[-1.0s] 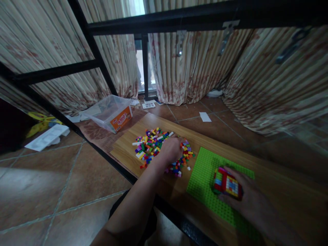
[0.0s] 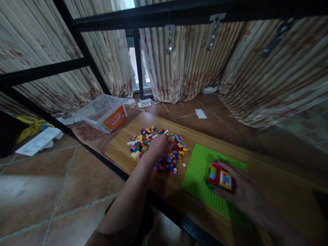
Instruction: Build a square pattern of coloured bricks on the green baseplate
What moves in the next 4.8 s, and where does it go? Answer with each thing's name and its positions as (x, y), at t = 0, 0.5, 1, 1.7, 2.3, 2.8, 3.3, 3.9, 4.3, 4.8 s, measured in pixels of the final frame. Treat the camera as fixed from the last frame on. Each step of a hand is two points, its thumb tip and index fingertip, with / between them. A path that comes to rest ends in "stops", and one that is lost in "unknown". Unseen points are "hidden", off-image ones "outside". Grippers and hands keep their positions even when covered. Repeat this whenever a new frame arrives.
long red brick: hidden hidden hidden hidden hidden hidden (198, 161) (203, 172) (196, 171) (181, 153)
right hand: (216, 186)/(216, 164) (216, 186)/(216, 164) (216, 186)/(217, 163) (224, 184)/(226, 164) (223, 183)/(225, 166) (223, 183)/(225, 167) (227, 173)/(225, 165) (205, 169)/(202, 166) (199, 168)/(196, 169) (190, 167)/(184, 167)

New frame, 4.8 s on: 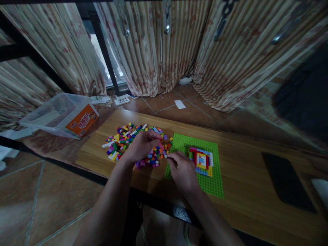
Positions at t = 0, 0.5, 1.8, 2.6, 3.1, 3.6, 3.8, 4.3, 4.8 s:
long red brick: (160, 146) (155, 141) (153, 141) (153, 141) (153, 141) (153, 141) (153, 141) hidden hidden
small blue brick: hidden hidden hidden hidden hidden hidden hidden (163, 151) (174, 146)
left hand: (160, 141)/(163, 141) (149, 141)/(154, 140) (129, 133)/(133, 133) (130, 132)/(134, 133) (133, 133)/(136, 135) (135, 133)/(138, 135) (136, 134)/(139, 136) (165, 145)/(163, 154) (165, 143)/(161, 152)
right hand: (170, 158)/(164, 159) (168, 158)/(162, 153) (153, 173)/(149, 169) (151, 168)/(153, 160) (152, 164)/(151, 156) (150, 164)/(150, 157) (150, 164)/(151, 159) (162, 155)/(163, 150) (173, 150)/(174, 144)

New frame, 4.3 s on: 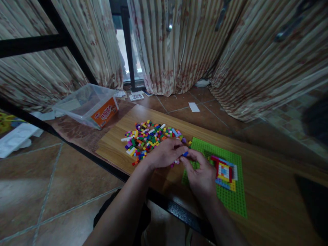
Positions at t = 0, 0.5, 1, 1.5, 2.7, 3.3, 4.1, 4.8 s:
small blue brick: (186, 154) (198, 151) (256, 157) (238, 160) (230, 164) (231, 164) (236, 161) (231, 161)
left hand: (188, 149)/(185, 157) (188, 146)/(183, 154) (182, 145)/(176, 152) (183, 143)/(177, 150) (182, 143)/(176, 150) stops
right hand: (183, 158)/(184, 153) (198, 155)/(198, 148) (258, 157)/(255, 153) (243, 162)/(237, 158) (233, 166)/(229, 164) (233, 165)/(230, 164) (238, 164)/(235, 161) (233, 164)/(228, 161)

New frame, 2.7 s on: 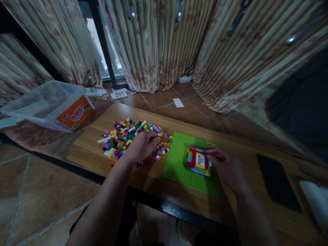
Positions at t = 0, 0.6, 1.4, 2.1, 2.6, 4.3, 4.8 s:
left hand: (160, 138)/(155, 146) (160, 139)/(154, 146) (159, 139)/(153, 147) (159, 140)/(156, 147) (155, 138)/(152, 146) (137, 130)/(142, 126) (154, 133)/(157, 128)
right hand: (208, 155)/(205, 154) (208, 154)/(206, 154) (211, 153)/(209, 150) (207, 153)/(204, 151) (216, 149)/(215, 147) unknown

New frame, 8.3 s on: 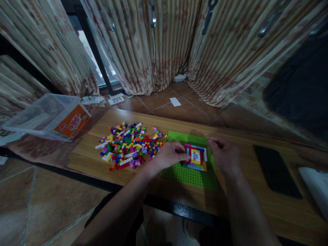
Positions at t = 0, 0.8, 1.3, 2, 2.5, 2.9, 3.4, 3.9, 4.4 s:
long white brick: (99, 146) (99, 146) (99, 146) (99, 146) (99, 146) (99, 146) (102, 146) (104, 144) (154, 138)
left hand: (190, 158)/(186, 154) (187, 169)/(187, 153) (181, 158)/(183, 151) (158, 139)/(159, 136) (152, 139)/(157, 137) (134, 132)/(138, 128) (100, 151)/(99, 149) (104, 147)/(102, 150) (152, 140)/(152, 147)
right hand: (208, 139)/(206, 140) (202, 145)/(200, 146) (204, 143)/(204, 145) stops

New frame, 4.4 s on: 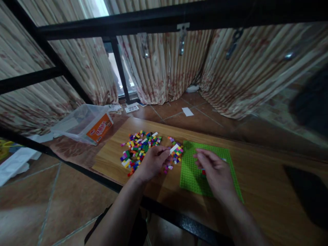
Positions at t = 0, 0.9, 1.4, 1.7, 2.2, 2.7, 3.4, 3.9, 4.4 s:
long white brick: (174, 148) (187, 157) (189, 156) (187, 157) (168, 146) (179, 151) (207, 163) (226, 169) (209, 174)
left hand: (172, 150)/(171, 157) (189, 161)/(183, 170) (189, 158)/(186, 166) (190, 157)/(186, 166) (169, 146)/(169, 152) (180, 154)/(182, 156) (207, 168)/(203, 169) (200, 168)/(200, 169) (202, 174)/(205, 174)
right hand: (199, 154)/(197, 151) (187, 161)/(189, 159) (191, 157)/(187, 161) (192, 157)/(188, 164) (175, 161)/(174, 159) (186, 158)/(181, 153) (209, 160)/(206, 159) (230, 173)/(225, 170) (215, 176)/(210, 177)

